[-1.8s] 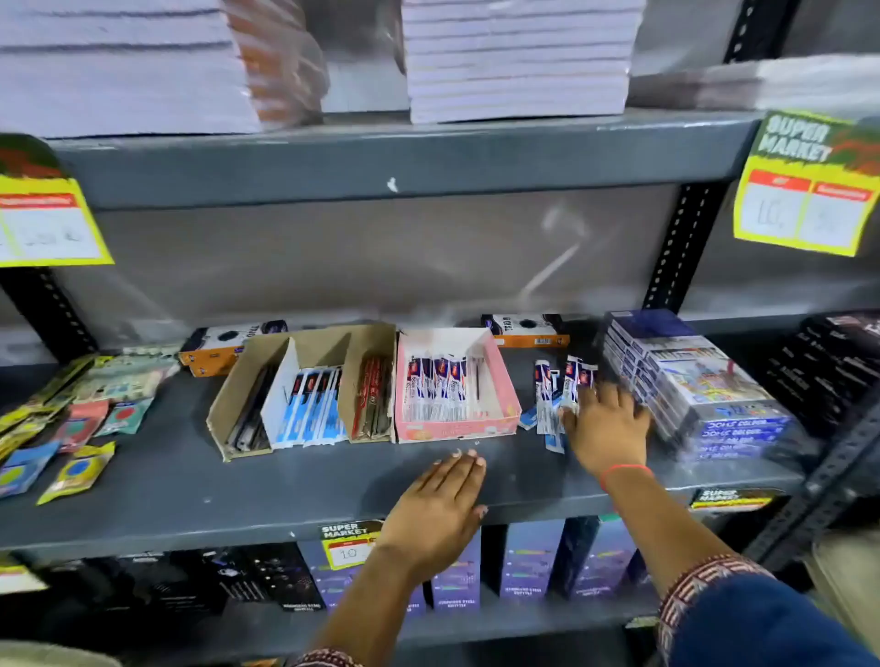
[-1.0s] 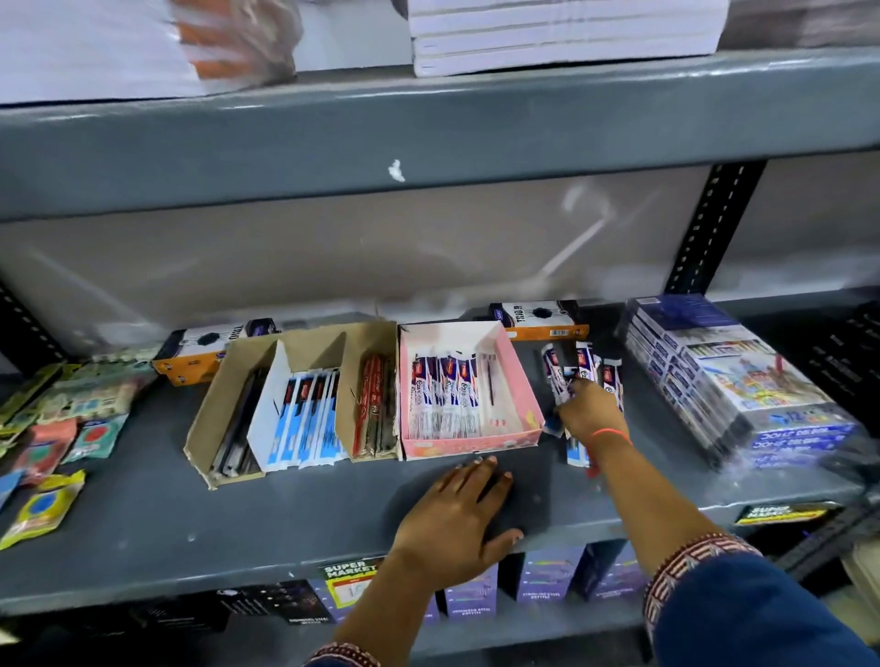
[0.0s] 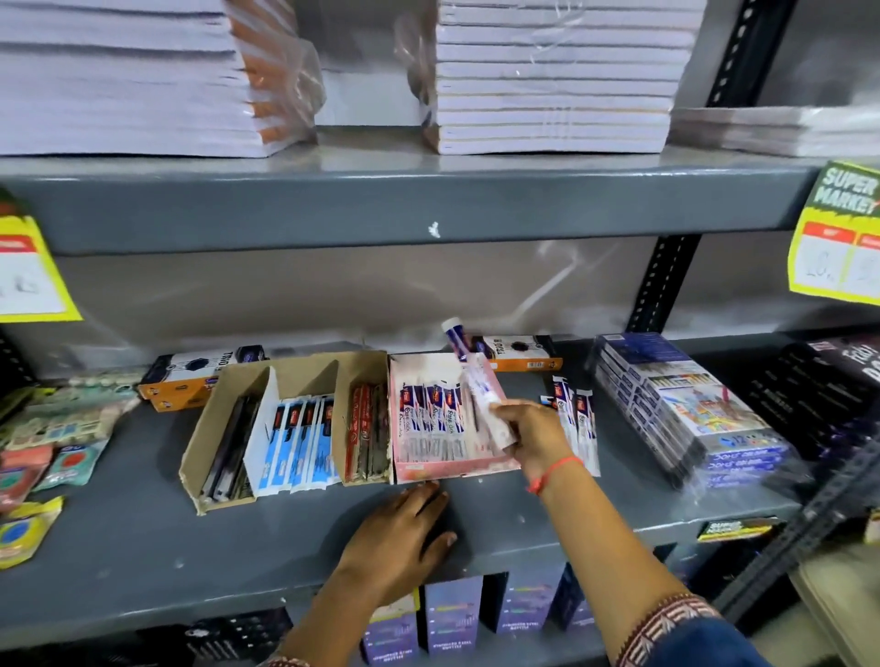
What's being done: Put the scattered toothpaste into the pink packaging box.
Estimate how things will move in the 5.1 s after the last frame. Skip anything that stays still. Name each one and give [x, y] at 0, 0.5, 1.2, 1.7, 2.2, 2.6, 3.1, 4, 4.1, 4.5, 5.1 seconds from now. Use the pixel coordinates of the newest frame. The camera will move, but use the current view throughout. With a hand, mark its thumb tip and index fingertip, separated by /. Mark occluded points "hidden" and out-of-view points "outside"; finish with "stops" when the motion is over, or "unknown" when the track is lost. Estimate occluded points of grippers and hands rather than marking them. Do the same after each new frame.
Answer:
white and purple toothpaste packet: [478, 384] [429, 404] hidden hidden hidden hidden hidden hidden hidden hidden hidden
white and purple toothpaste packet: [587, 430] [587, 430] [587, 428] [586, 427] [552, 379] [465, 392] [443, 407] hidden hidden hidden hidden
white and purple toothpaste packet: [565, 413] [565, 413] [565, 413] [565, 413] [565, 413] [565, 413] [565, 413] [585, 416] [583, 417] [596, 387] [473, 375]
left hand: [455, 532]/[451, 481] [442, 544]/[436, 520] [489, 526]/[481, 499] [502, 519]/[495, 467] [502, 520]/[494, 469] [499, 533]/[487, 524] [494, 529]/[481, 525] [499, 521]/[492, 470] [497, 526]/[482, 471] [447, 516]/[441, 531] [450, 524]/[442, 473]
right hand: [489, 419]/[492, 407] [435, 428]/[440, 421] [562, 404]/[570, 396] [593, 444]/[599, 446] [550, 416]/[555, 406] [476, 414]/[476, 404] [445, 429]/[439, 430] [598, 446]/[591, 445] [599, 448]/[593, 449] [584, 425]/[587, 431] [482, 424]/[479, 415]

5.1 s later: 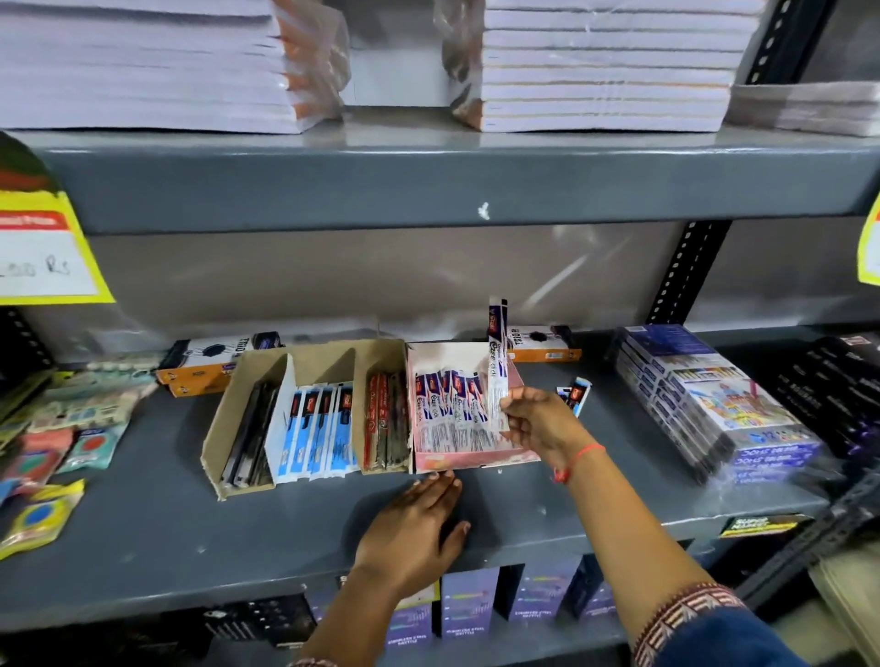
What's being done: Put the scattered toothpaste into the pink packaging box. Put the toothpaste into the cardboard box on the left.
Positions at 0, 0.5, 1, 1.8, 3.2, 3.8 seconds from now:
white and purple toothpaste packet: [498, 364] [464, 391] hidden hidden hidden hidden
light blue toothpaste packet: [578, 446] [578, 446] [592, 429] [616, 400] [308, 420] [306, 417]
left hand: [471, 514]/[462, 463] [468, 520]/[460, 502] [469, 519]/[462, 470] [499, 530]/[496, 461] [310, 528]/[317, 542] [312, 550]/[317, 528]
right hand: [502, 414]/[500, 405] [478, 415]/[478, 410] [564, 408]/[565, 391] [616, 430]/[610, 426] [330, 435]/[316, 429] [312, 439]/[314, 435]

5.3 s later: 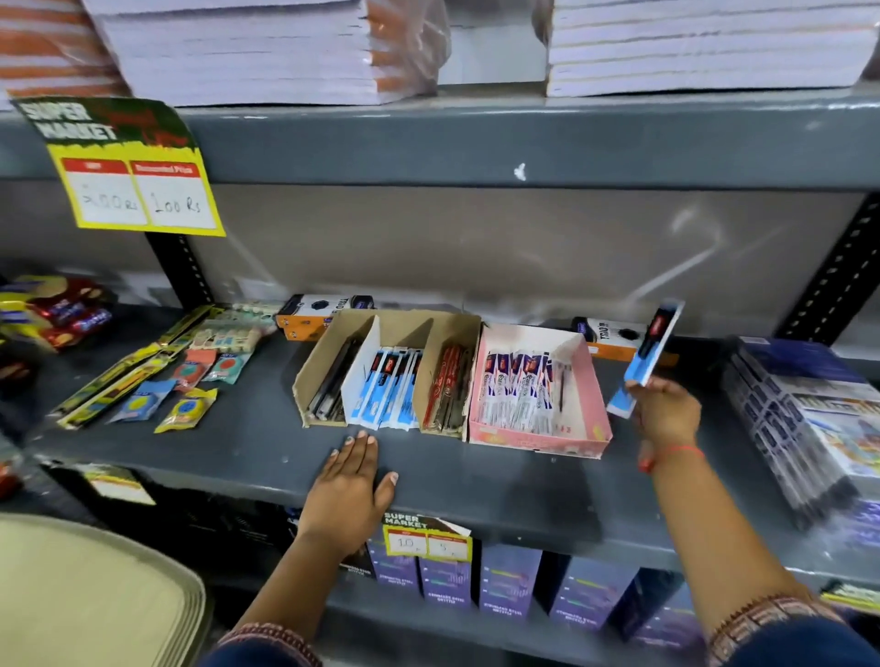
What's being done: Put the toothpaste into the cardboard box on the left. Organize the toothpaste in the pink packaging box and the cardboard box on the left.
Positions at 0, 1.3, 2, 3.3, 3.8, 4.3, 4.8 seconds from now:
light blue toothpaste packet: [645, 358] [389, 387] [406, 377] hidden hidden hidden hidden
left hand: [395, 474]/[370, 424] [342, 438]/[314, 405] [329, 452]/[307, 434] [467, 489]/[430, 482] [476, 488]/[441, 478] [478, 476]/[440, 426] [479, 473]/[441, 428]
right hand: [625, 386]/[625, 379] [378, 421]/[383, 408] [389, 408]/[390, 392] [565, 412]/[567, 407] [572, 407]/[570, 402] [583, 402]/[575, 400] [504, 426]/[499, 386]

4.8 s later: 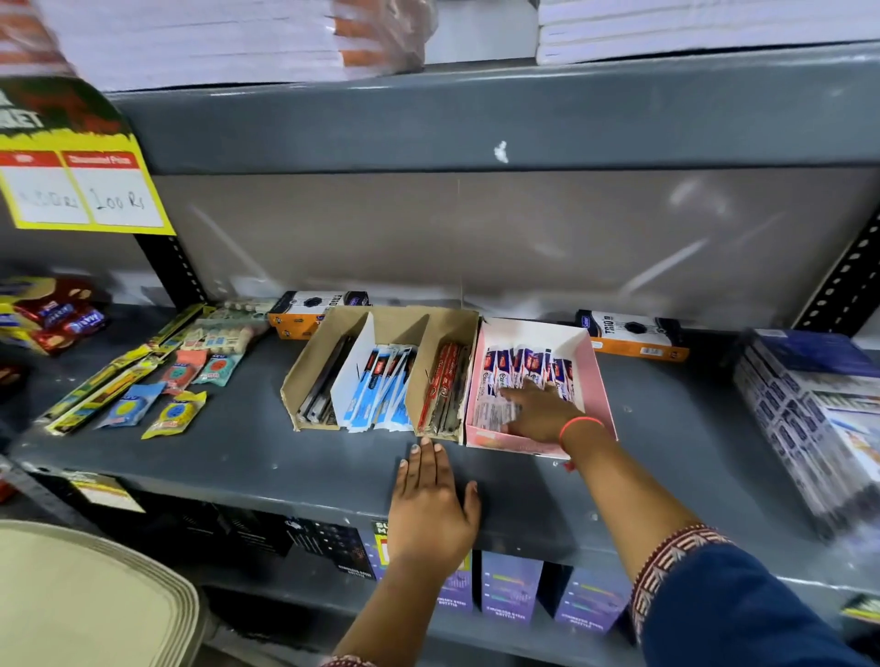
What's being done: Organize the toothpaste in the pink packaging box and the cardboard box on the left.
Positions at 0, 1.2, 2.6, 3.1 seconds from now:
left hand: [473, 482]/[435, 433] [284, 469]/[270, 474] [279, 463]/[276, 464] [283, 466]/[280, 471]
right hand: [502, 428]/[497, 386] [361, 418]/[362, 369] [376, 393]/[398, 370] [366, 399]/[389, 375]

